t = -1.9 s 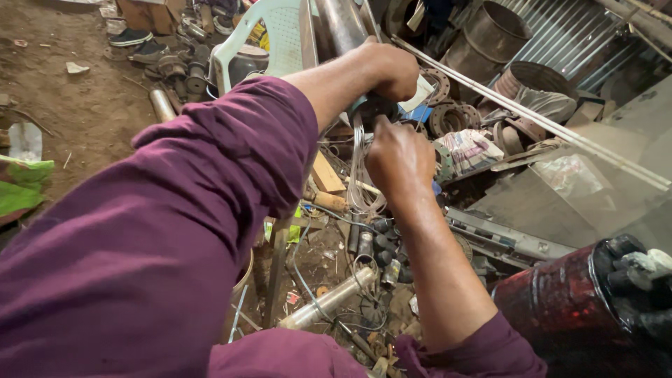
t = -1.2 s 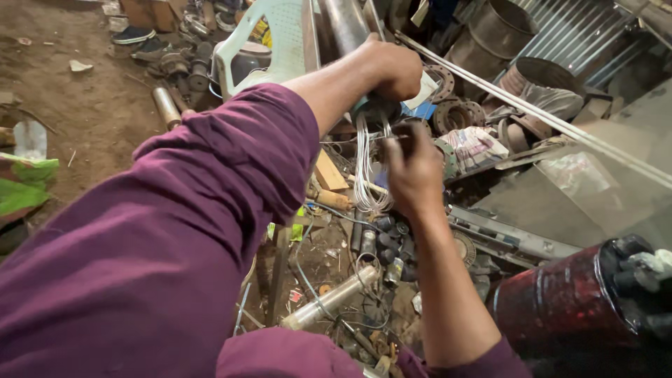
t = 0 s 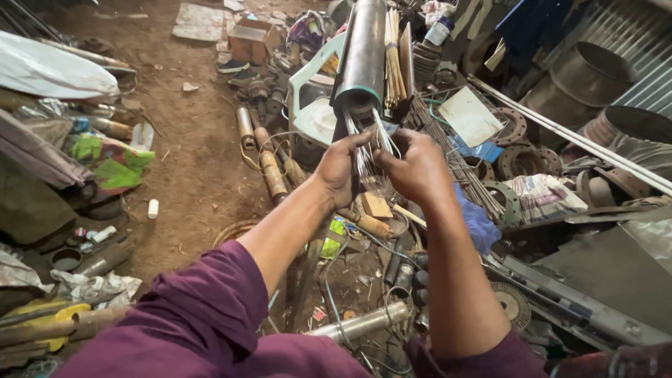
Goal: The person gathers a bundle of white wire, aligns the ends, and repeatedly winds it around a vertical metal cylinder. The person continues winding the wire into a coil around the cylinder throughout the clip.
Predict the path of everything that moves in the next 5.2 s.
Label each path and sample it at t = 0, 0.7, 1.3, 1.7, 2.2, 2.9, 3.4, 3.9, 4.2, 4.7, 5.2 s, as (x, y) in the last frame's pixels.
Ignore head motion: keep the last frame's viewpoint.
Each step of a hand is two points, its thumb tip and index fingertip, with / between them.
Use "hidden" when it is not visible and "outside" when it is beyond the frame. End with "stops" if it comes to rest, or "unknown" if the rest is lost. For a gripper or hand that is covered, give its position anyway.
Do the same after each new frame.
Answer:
white wire coil bundle: (370, 155) (376, 151) (385, 146) (394, 164) (387, 154) (397, 167) (396, 175) (395, 178) (385, 172) (352, 143) (331, 148)
steel cylinder with green rim: (363, 55) (363, 55) (363, 55) (363, 55) (370, 34) (375, 42) (370, 45) (371, 50) (376, 56) (374, 50) (368, 43)
left hand: (366, 129)/(382, 136) (374, 143)/(377, 142) (358, 161)/(364, 157) (359, 181)/(366, 171) (394, 52)/(394, 39) (414, 84)/(413, 71) (419, 92)/(416, 76) (415, 91)/(421, 81) (418, 91)/(423, 86) (371, 114)/(387, 81) (384, 90)/(392, 88)
right hand: (375, 152)/(384, 137) (381, 157)/(386, 138) (320, 146)/(330, 124) (337, 137)/(357, 127) (337, 138)/(360, 121) (356, 132)/(359, 125) (359, 124)/(360, 121) (361, 126)/(364, 126) (367, 121)/(364, 120) (392, 129)/(394, 121) (365, 131)/(382, 124)

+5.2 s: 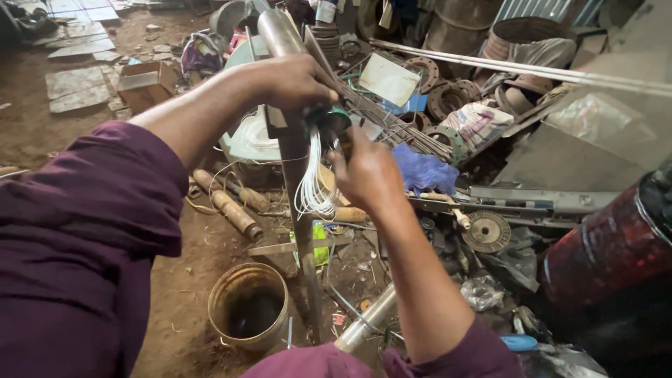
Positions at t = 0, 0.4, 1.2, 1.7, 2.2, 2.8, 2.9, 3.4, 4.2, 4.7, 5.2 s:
white wire coil bundle: (313, 181) (313, 179) (327, 182) (328, 179) (328, 180) (324, 176) (324, 176) (326, 177) (336, 177) stops
steel cylinder with green rim: (297, 61) (298, 56) (294, 58) (295, 56) (296, 55) (298, 49) (298, 49) (294, 48) (287, 67) (308, 52) (311, 57)
left hand: (333, 100)/(338, 94) (341, 73)/(335, 70) (342, 72)/(334, 73) (341, 71)/(334, 73) (342, 71)/(330, 72) (340, 70)/(333, 68) (340, 70)/(332, 67) (351, 71)/(340, 67) (303, 148)/(295, 145) (390, 79)/(373, 67) (374, 89)/(366, 86)
right hand: (334, 148)/(347, 134) (334, 155)/(326, 138) (346, 158)/(340, 154) (371, 152)/(365, 157) (364, 142)/(368, 145) (347, 147)/(340, 137) (341, 146)/(342, 143) (352, 145)/(348, 140) (342, 146)/(342, 144) (350, 145)/(347, 143) (344, 132)/(346, 138)

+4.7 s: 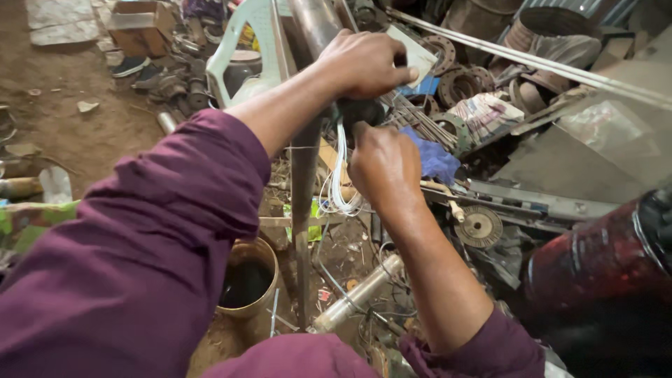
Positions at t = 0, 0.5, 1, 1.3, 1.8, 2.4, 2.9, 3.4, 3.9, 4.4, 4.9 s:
white wire coil bundle: (339, 176) (342, 176) (336, 170) (342, 166) (334, 165) (327, 158) (384, 161) (397, 178) (381, 177) (373, 173) (337, 163)
steel cylinder with green rim: (328, 37) (329, 43) (321, 44) (328, 43) (319, 47) (301, 47) (326, 53) (318, 49) (303, 49) (299, 54) (312, 38)
left hand: (413, 76)/(394, 60) (393, 84)/(383, 79) (385, 82)/(380, 82) (387, 84)/(383, 84) (382, 83)/(379, 83) (360, 87)/(367, 74) (348, 83)/(355, 74) (346, 83)/(356, 76) (345, 80)/(352, 77) (340, 83)/(347, 81) (371, 78)/(369, 48)
right hand: (364, 144)/(361, 141) (360, 130)/(361, 136) (362, 129)/(360, 133) (360, 128)/(360, 130) (354, 125)/(354, 133) (345, 138)/(350, 145) (327, 170)/(339, 152) (331, 139)/(332, 137) (321, 134)/(326, 135) (321, 130)/(321, 127) (362, 144)/(356, 138)

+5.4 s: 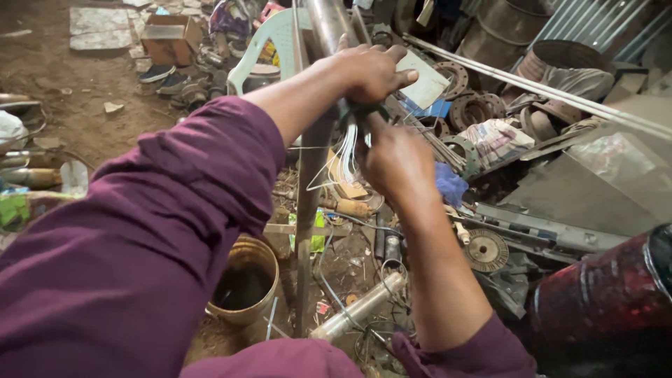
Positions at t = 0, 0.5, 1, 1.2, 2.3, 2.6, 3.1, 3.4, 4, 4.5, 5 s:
white wire coil bundle: (346, 155) (342, 151) (339, 142) (340, 143) (359, 147) (377, 148) (380, 140) (374, 114) (337, 139) (343, 134) (349, 129)
left hand: (417, 74)/(402, 49) (415, 75)/(398, 53) (411, 76)/(398, 61) (409, 76)/(398, 58) (335, 76)/(334, 52) (323, 121)/(322, 96) (326, 145)/(325, 126) (314, 120)/(316, 112) (321, 151)/(325, 123) (315, 130)/(309, 130) (310, 141)/(306, 122)
right hand: (364, 142)/(369, 130) (369, 135)/(369, 129) (362, 125)/(359, 127) (361, 124)/(360, 130) (367, 105)/(372, 111) (391, 158)/(398, 153) (351, 183)/(348, 154) (337, 147)/(342, 124) (369, 171)/(347, 145) (363, 157)/(346, 139) (360, 161)/(351, 146)

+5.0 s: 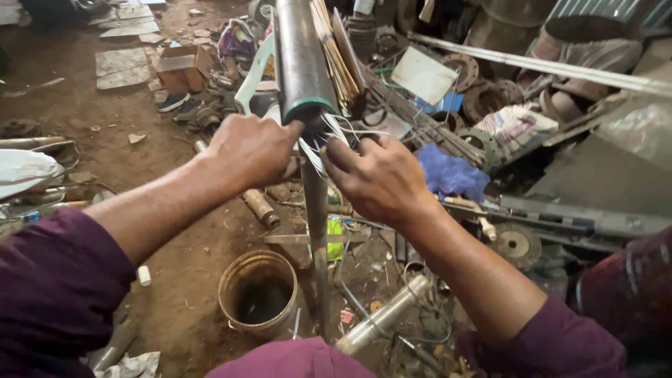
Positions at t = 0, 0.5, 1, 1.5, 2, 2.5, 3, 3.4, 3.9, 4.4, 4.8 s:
white wire coil bundle: (326, 142) (335, 140) (333, 128) (323, 139) (326, 136) (331, 135) (323, 135) (318, 142) (310, 170) (327, 168) (330, 158)
steel cylinder with green rim: (301, 58) (301, 58) (301, 58) (301, 58) (304, 53) (316, 59) (317, 63) (296, 53) (328, 54) (328, 57) (333, 51)
left hand: (291, 156)/(286, 137) (291, 139)/(281, 140) (284, 144)/(279, 145) (281, 147)/(274, 145) (343, 86)/(339, 78) (331, 92)/(344, 90) (333, 90)/(345, 87) (312, 80)/(311, 73) (339, 119)/(341, 113) (372, 108)/(368, 112) (378, 95)/(369, 95)
right hand: (338, 173)/(329, 159) (347, 172)/(339, 157) (297, 160)/(301, 160) (298, 165)/(302, 147) (297, 151)/(300, 155) (301, 149)/(302, 151) (291, 143)/(293, 144) (288, 156)/(297, 150) (351, 180)/(342, 162) (382, 177)/(354, 149) (354, 155)/(353, 144)

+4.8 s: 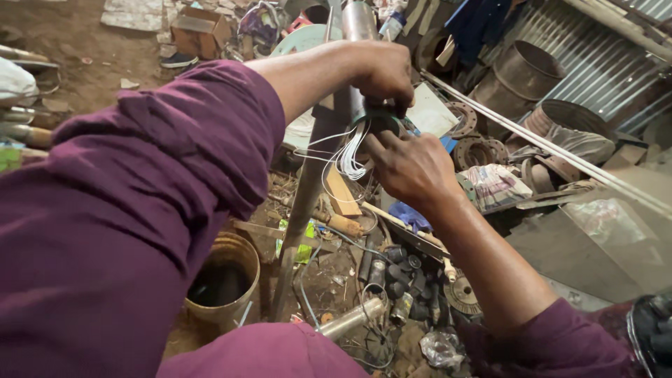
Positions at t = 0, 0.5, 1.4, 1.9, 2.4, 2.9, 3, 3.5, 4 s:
white wire coil bundle: (352, 154) (360, 149) (346, 154) (344, 153) (341, 155) (340, 149) (338, 148) (340, 153) (357, 158)
left hand: (408, 108)/(398, 106) (410, 103)/(393, 96) (413, 97)/(394, 93) (408, 99)/(393, 91) (409, 98)/(396, 90) (414, 98)/(401, 87) (413, 99)/(402, 88) (404, 100)/(400, 93) (397, 89)/(393, 84)
right hand: (376, 156)/(378, 146) (377, 158)/(380, 151) (360, 147)/(384, 140) (371, 153)/(371, 147) (368, 154)/(369, 155) (371, 147)/(371, 146) (370, 147)/(369, 146) (371, 148)/(372, 155) (393, 189)/(398, 173)

